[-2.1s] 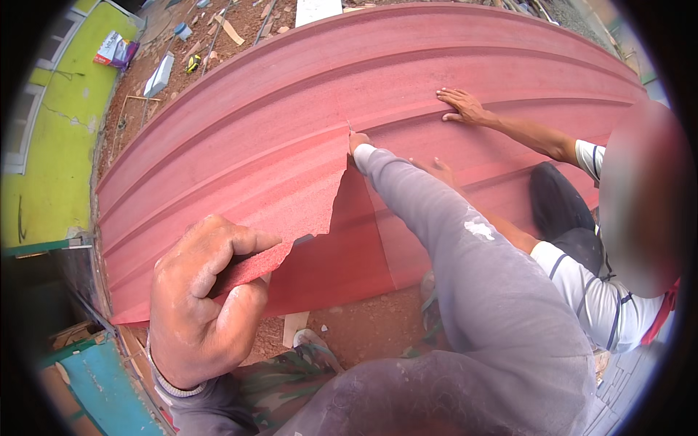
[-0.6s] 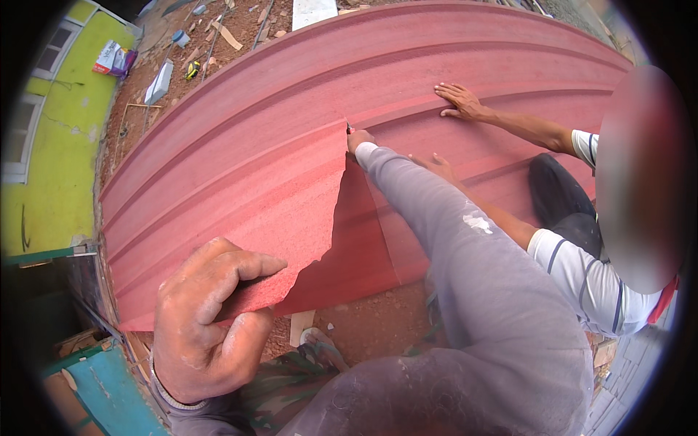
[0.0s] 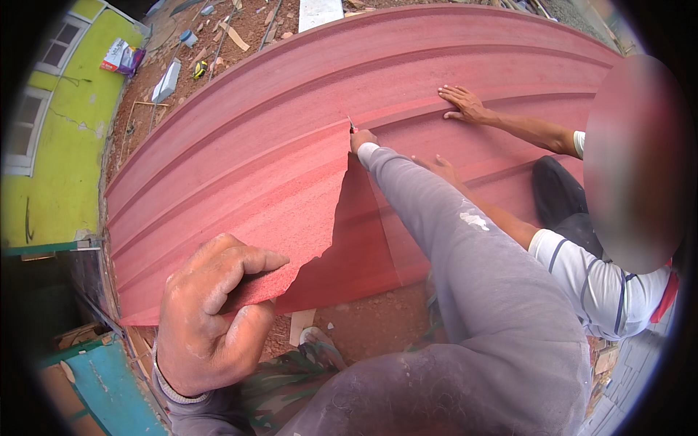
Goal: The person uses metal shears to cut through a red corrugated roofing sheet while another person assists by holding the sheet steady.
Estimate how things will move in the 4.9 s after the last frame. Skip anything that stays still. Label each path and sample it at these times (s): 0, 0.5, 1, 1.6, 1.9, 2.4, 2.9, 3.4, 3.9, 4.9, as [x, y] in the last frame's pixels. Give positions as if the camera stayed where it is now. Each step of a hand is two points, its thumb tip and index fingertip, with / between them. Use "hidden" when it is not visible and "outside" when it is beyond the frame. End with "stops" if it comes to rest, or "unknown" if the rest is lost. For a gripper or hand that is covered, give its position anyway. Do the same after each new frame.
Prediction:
red-handled metal shears: [352, 128] [351, 126] [348, 127] [348, 126] [346, 122] [347, 119] [346, 113] [345, 110] stops
long red corrugated roofing sheet: [346, 149] [345, 146] [346, 137] [343, 139] [341, 139] [346, 136] [340, 136] [334, 133] stops
left hand: [258, 296]/[271, 271] [248, 295]/[257, 268] [237, 303]/[256, 264] [247, 296]/[255, 268] [235, 303]/[241, 267] [211, 314]/[236, 271] [195, 309]/[229, 279] [171, 303]/[200, 274] [177, 320]/[210, 289] [180, 334]/[211, 296]
right hand: [350, 134]/[357, 140] [348, 138]/[353, 141] [343, 143]/[352, 142] [348, 131]/[351, 140] [345, 128]/[348, 135] [345, 125]/[348, 132] [345, 122]/[347, 128] [346, 117]/[348, 122] [343, 121]/[343, 124] [338, 118]/[341, 120]

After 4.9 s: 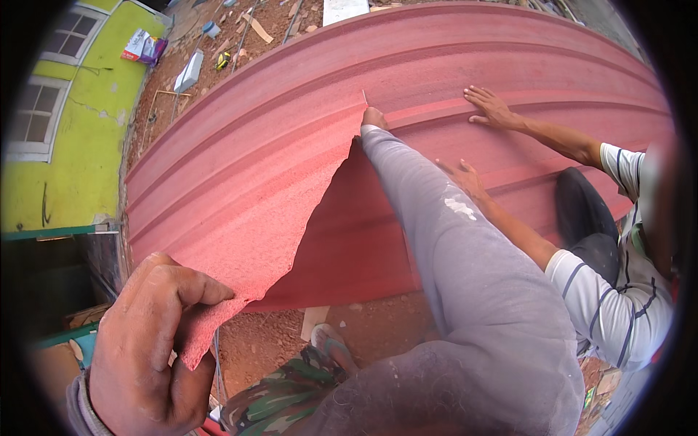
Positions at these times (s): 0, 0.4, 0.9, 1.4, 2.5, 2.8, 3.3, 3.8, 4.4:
red-handled metal shears: [366, 104] [368, 100] [362, 98] [367, 100] [363, 91] [364, 87] stops
long red corrugated roofing sheet: [349, 142] [353, 134] [341, 132] [352, 128] [348, 127] [351, 124] [341, 124] [337, 127] [340, 121]
left hand: [184, 339]/[214, 308] [184, 345]/[214, 310] [185, 355]/[213, 317] [232, 339]/[212, 311] [233, 352]/[207, 334] [184, 358]/[212, 324] [172, 369]/[174, 354] [180, 383]/[193, 343] [154, 378]/[178, 343]
right hand: [363, 115]/[367, 117] [365, 107]/[364, 112] [362, 106]/[362, 112] [366, 108]/[365, 113] [361, 101]/[364, 105] [359, 98]/[365, 104] [360, 96]/[360, 103] [355, 92]/[357, 101] [354, 91]/[359, 99]

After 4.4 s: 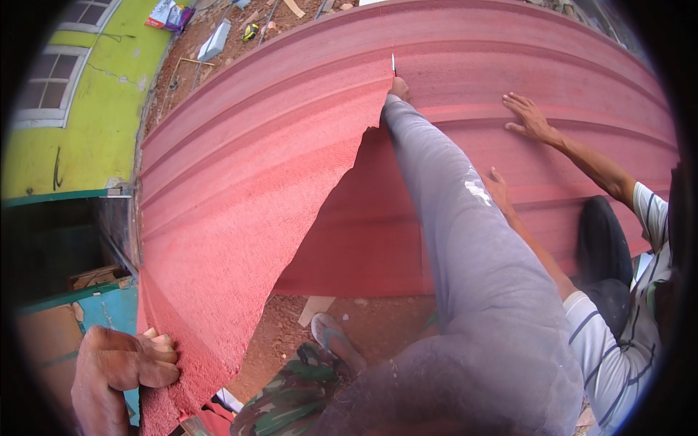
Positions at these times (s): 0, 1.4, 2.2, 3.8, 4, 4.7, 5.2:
red-handled metal shears: [394, 70] [390, 62] [392, 59] [393, 48] [386, 50] [392, 45] [394, 63]
long red corrugated roofing sheet: [371, 123] [368, 108] [372, 104] [370, 77] [365, 80] [379, 69] [387, 82]
left hand: [145, 401]/[166, 376] [143, 388]/[137, 378] [134, 395]/[154, 375] [134, 398]/[136, 378] [134, 395]/[140, 376] [146, 400]/[145, 385] [198, 405]/[198, 386]
right hand: [386, 76]/[390, 86] [383, 72]/[391, 78] [384, 67]/[392, 75] [386, 54]/[392, 62] [386, 54]/[389, 63] [388, 49]/[391, 59] [396, 66]/[403, 73]

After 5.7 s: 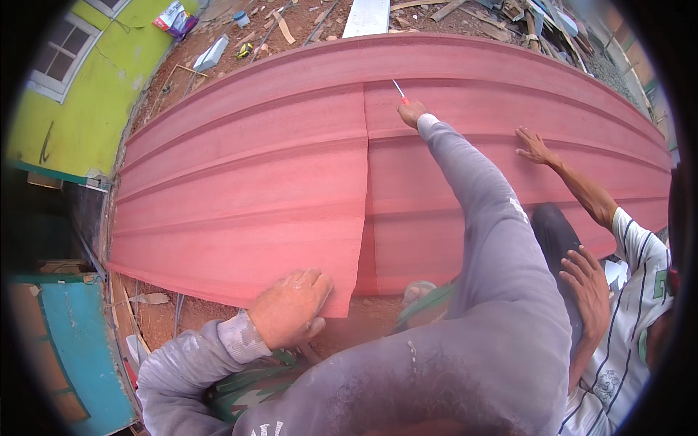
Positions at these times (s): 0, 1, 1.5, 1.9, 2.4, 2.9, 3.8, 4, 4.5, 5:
red-handled metal shears: [402, 96] [393, 153] [404, 227] [340, 226] [179, 229] [238, 218] [109, 267] [114, 265] [83, 234] [88, 239]
long red corrugated roofing sheet: [369, 158] [377, 153] [316, 179] stops
left hand: [315, 317]/[321, 289] [298, 254]/[293, 240] [225, 305]/[224, 307] outside outside [153, 428]/[160, 428] [75, 360]/[81, 363] [56, 318]/[60, 319] [74, 316]/[75, 316] [53, 226]/[54, 225]
right hand: [395, 106]/[404, 112] [395, 163]/[409, 152] [398, 235]/[422, 233] [322, 236]/[369, 253] [168, 246]/[198, 236] [240, 254]/[249, 247] [108, 281]/[115, 280] [111, 274]/[119, 273] [82, 245]/[85, 247] [85, 242]/[89, 246]

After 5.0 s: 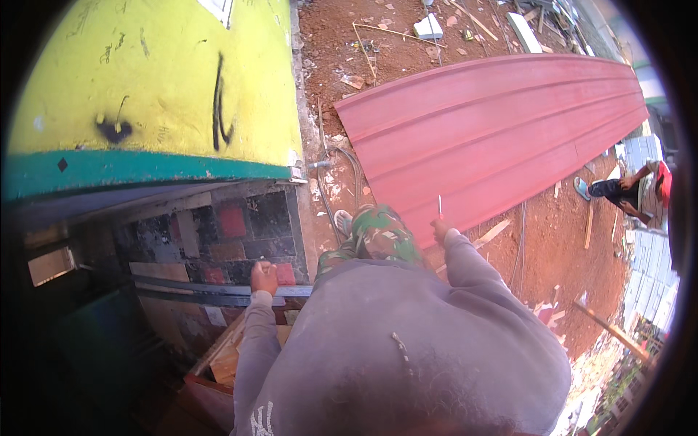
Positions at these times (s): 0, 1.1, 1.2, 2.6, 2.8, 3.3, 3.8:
red-handled metal shears: [441, 213] [420, 149] [421, 157] [429, 71] [475, 44] [491, 43] [493, 22]
left hand: [275, 268]/[271, 267] [266, 95]/[266, 102] [272, 97]/[271, 105] outside outside outside outside
right hand: [429, 222]/[430, 224] [411, 157]/[411, 164] [409, 160]/[408, 167] [424, 64]/[417, 72] [470, 40]/[464, 45] [487, 34]/[480, 44] [492, 15]/[481, 18]

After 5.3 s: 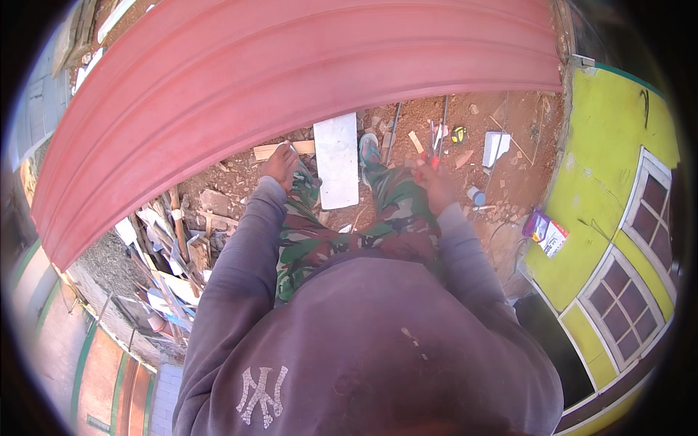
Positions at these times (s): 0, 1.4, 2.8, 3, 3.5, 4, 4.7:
red-handled metal shears: [433, 153] [360, 84] [342, 122] stops
long red corrugated roofing sheet: [305, 54] [318, 69] [321, 61] stops
left hand: [285, 144]/[290, 146] [300, 112]/[302, 118] [317, 108]/[316, 110] stops
right hand: [422, 160]/[419, 159] [353, 87]/[350, 90] [340, 141]/[338, 138] [341, 140]/[339, 135] [348, 142]/[342, 138] [350, 144]/[342, 139] [341, 141]/[345, 139]

